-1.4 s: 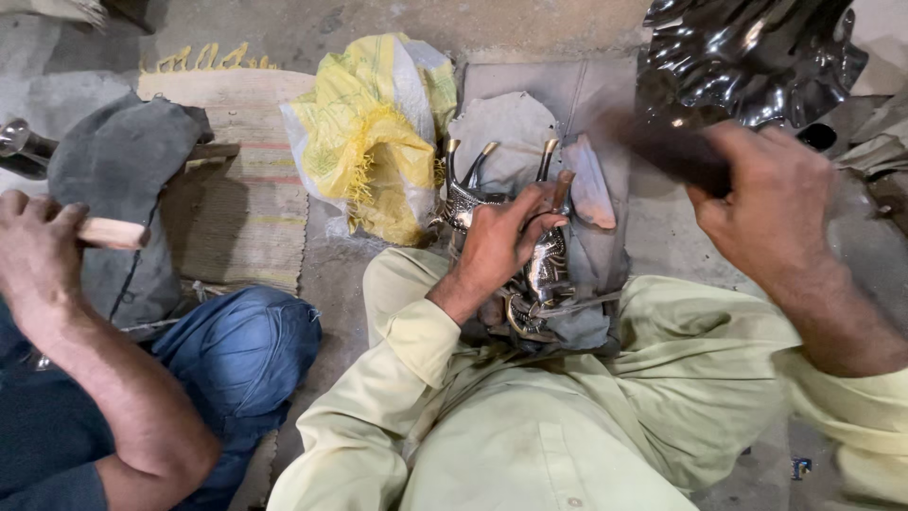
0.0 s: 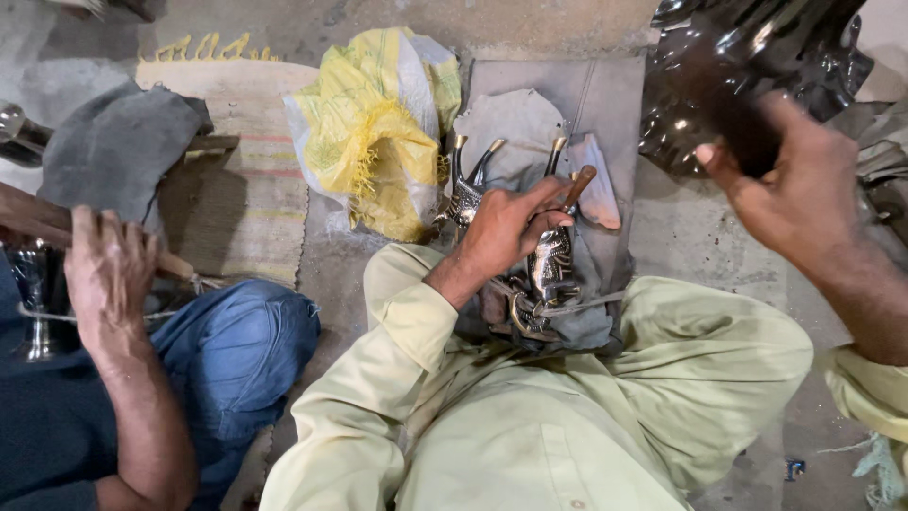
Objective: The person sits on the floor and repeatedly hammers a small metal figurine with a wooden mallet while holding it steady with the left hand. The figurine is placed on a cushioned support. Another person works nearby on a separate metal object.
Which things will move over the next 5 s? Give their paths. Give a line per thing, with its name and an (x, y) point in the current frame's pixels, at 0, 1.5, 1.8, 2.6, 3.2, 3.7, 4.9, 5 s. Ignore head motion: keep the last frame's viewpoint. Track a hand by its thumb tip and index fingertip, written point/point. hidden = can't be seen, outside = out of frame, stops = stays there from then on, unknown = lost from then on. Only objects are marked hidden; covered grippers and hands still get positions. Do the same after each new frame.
dark wooden mallet stick: (745, 128) (800, 186) (741, 215) (799, 243) (793, 259) (730, 279) (693, 151) (698, 141)
small brown engraving chisel: (575, 193) (597, 204) (601, 206) (607, 215) (610, 222) (570, 159) (557, 184) (555, 181)
left hand: (569, 220)/(567, 183) (582, 226)/(592, 196) (585, 230)/(598, 199) (584, 235)/(611, 206) (579, 241)/(605, 215) (566, 191)/(570, 150) (560, 208)/(548, 181) (558, 204)/(550, 174)
right hand: (709, 158)/(738, 124) (739, 206)/(769, 194) (739, 224)/(763, 197) (738, 242)/(768, 241) (743, 261)/(767, 250) (700, 307)/(725, 290) (687, 178)/(681, 121) (700, 177)/(682, 111)

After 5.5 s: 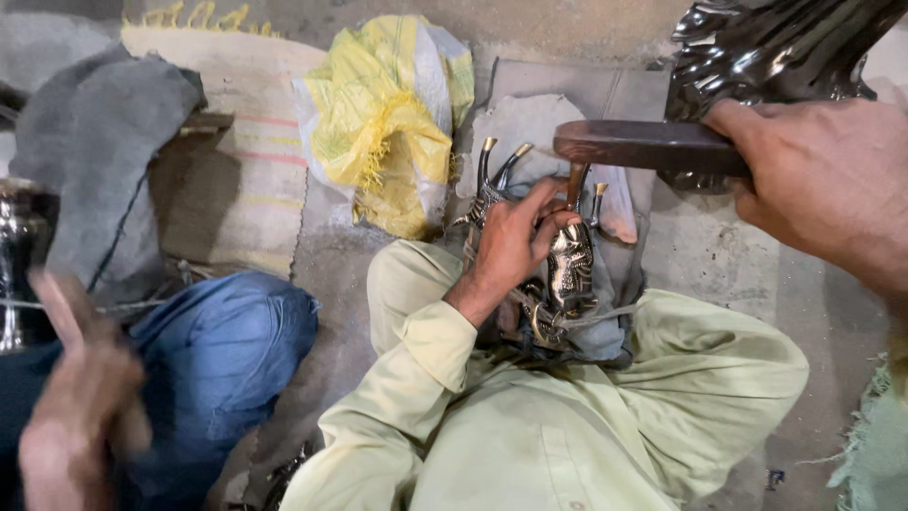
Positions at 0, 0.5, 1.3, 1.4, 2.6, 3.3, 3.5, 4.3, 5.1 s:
dark wooden mallet stick: (709, 152) (734, 145) (727, 252) (719, 282) (739, 337) (737, 324) (726, 326) (728, 321) (729, 316)
small brown engraving chisel: (575, 190) (579, 192) (578, 188) (608, 219) (627, 252) stops
left hand: (572, 213)/(564, 187) (572, 216)/(567, 188) (575, 219)/(577, 183) (593, 242)/(614, 211) (588, 250)/(622, 236) (579, 247)/(636, 237) (581, 249)/(630, 238) (593, 261)/(637, 232) (597, 260)/(634, 237)
right hand: (742, 182)/(729, 133) (751, 169)/(741, 131) (698, 293)/(705, 252) (689, 312)/(701, 283) (720, 357)/(756, 321) (727, 356)/(754, 317) (724, 360)/(744, 310) (715, 335)/(757, 317) (722, 347)/(747, 318)

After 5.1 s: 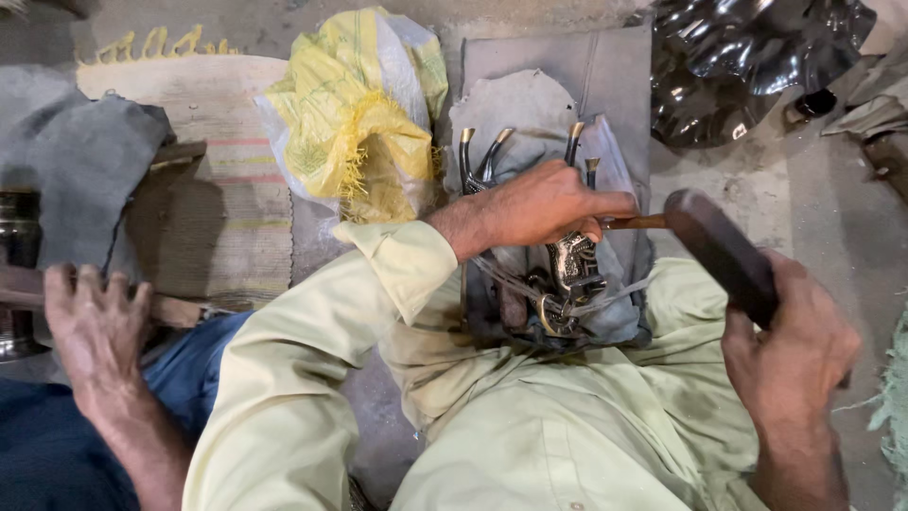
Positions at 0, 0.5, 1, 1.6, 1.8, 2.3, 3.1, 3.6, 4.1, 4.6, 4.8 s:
dark wooden mallet stick: (745, 274) (724, 288) (763, 254) (768, 234) (786, 246) (744, 248) (760, 223) (774, 219) (741, 234) (665, 283) (668, 298)
small brown engraving chisel: (630, 223) (620, 198) (618, 210) (618, 207) (620, 207) (606, 198) (621, 198) (626, 197) (603, 190) hidden hidden
left hand: (599, 236)/(634, 206) (603, 226)/(618, 190) (597, 233)/(610, 202) (597, 230)/(617, 194) (598, 231)/(618, 196) (592, 221)/(608, 182) (608, 222)/(615, 190) (606, 225)/(618, 191) (600, 214)/(605, 180) outside/(804, 497) outside
right hand: (741, 307)/(764, 273) (700, 308)/(729, 265) (744, 253)/(774, 228) (745, 238)/(783, 205) (745, 247)/(789, 214) (735, 274)/(751, 231) (749, 226)/(761, 195) (757, 221)/(785, 203) (734, 248)/(747, 221) (639, 288)/(644, 295) (638, 282)/(640, 285)

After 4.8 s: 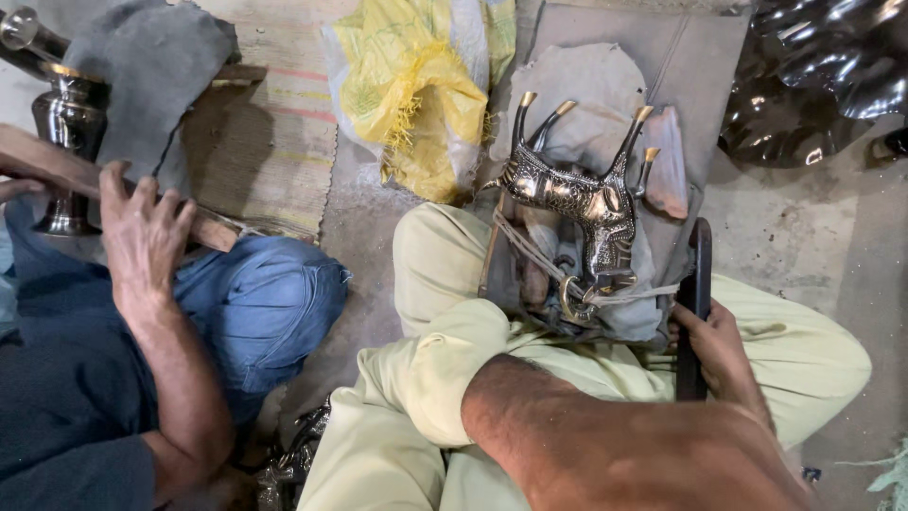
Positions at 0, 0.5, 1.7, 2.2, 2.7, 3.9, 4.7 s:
dark wooden mallet stick: (692, 315) (689, 305) (694, 318) (711, 316) (765, 235) (828, 104) (828, 168)
small brown engraving chisel: hidden hidden (481, 232) (542, 168) (616, 168) (625, 167) (646, 170)
left hand: outside outside/(702, 508) (505, 256)/(497, 225) (567, 203)/(558, 170) (621, 195)/(612, 166) (625, 191)/(616, 167) (630, 204)/(643, 165)
right hand: (665, 292)/(666, 296) (662, 286)/(661, 280) (662, 286)/(665, 271) (693, 297)/(688, 277) (721, 256)/(733, 227) (827, 134)/(849, 96) (774, 187)/(821, 140)

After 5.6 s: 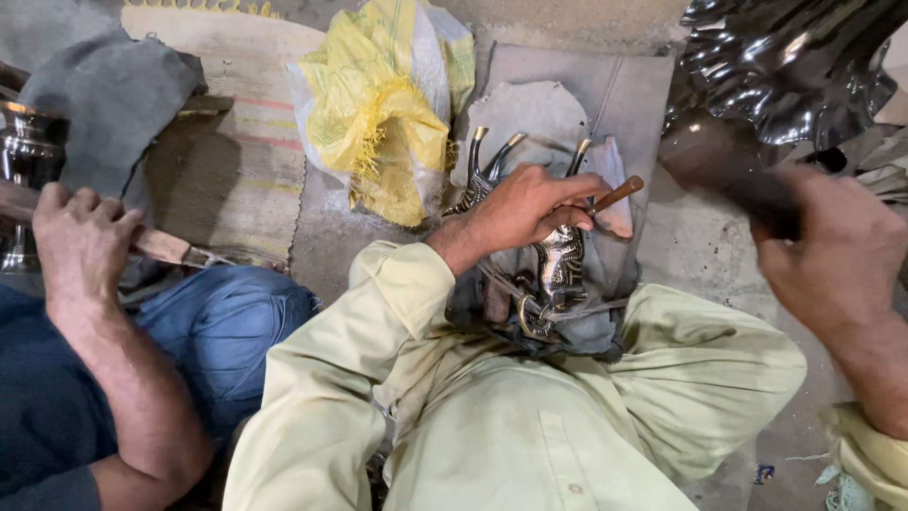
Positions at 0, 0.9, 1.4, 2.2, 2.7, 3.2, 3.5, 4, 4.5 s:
dark wooden mallet stick: (766, 199) (748, 224) (787, 246) (768, 272) (771, 265) (773, 276) (754, 270) (793, 260) (748, 278)
small brown engraving chisel: (611, 197) (616, 207) (622, 213) (627, 219) (624, 213) (631, 216) (627, 219) (630, 214) (635, 221)
left hand: (592, 224)/(600, 195) (594, 231)/(613, 200) (595, 236)/(617, 208) (594, 242)/(620, 213) (595, 239)/(619, 208) (596, 239)/(623, 209) (595, 240)/(627, 207) (595, 237)/(624, 205) (596, 240)/(629, 212)
right hand: (757, 217)/(775, 186) (745, 230)/(776, 212) (743, 236)/(781, 228) (744, 270)/(769, 263) (738, 254)/(775, 241) (738, 267)/(767, 255) (753, 290)/(768, 268) (743, 258)/(777, 251) (744, 293)/(767, 267)

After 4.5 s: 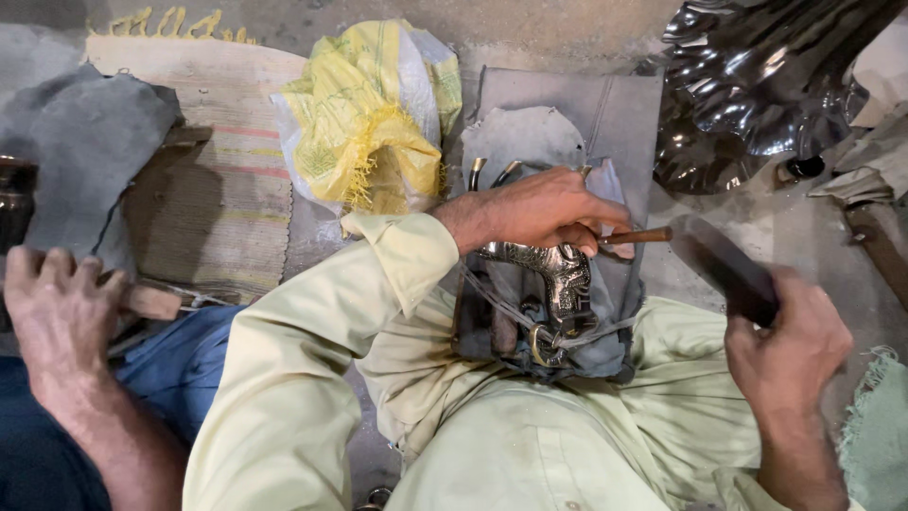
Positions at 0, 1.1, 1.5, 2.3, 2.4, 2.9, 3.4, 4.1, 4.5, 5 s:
dark wooden mallet stick: (745, 287) (744, 313) (782, 334) (698, 305) (716, 296) (764, 279) (747, 266) (776, 259) (767, 261) (748, 272)
small brown engraving chisel: (633, 237) (630, 254) (631, 257) (624, 222) (624, 222) (628, 225) (621, 218) (623, 214) (629, 216) (631, 222)
left hand: (596, 257)/(627, 228) (595, 267)/(627, 247) (596, 268)/(627, 246) (604, 250)/(626, 213) (602, 250)/(626, 214) (600, 247)/(622, 216) (600, 243)/(621, 208) (602, 239)/(629, 203) (599, 239)/(622, 209) (598, 243)/(630, 212)
right hand: (742, 301)/(763, 275) (734, 323)/(773, 312) (743, 321)/(784, 308) (664, 323)/(674, 294) (680, 305)/(703, 286) (736, 280)/(767, 254) (740, 281)/(761, 247) (743, 260)/(781, 240) (736, 263)/(763, 248) (743, 279)/(767, 261)

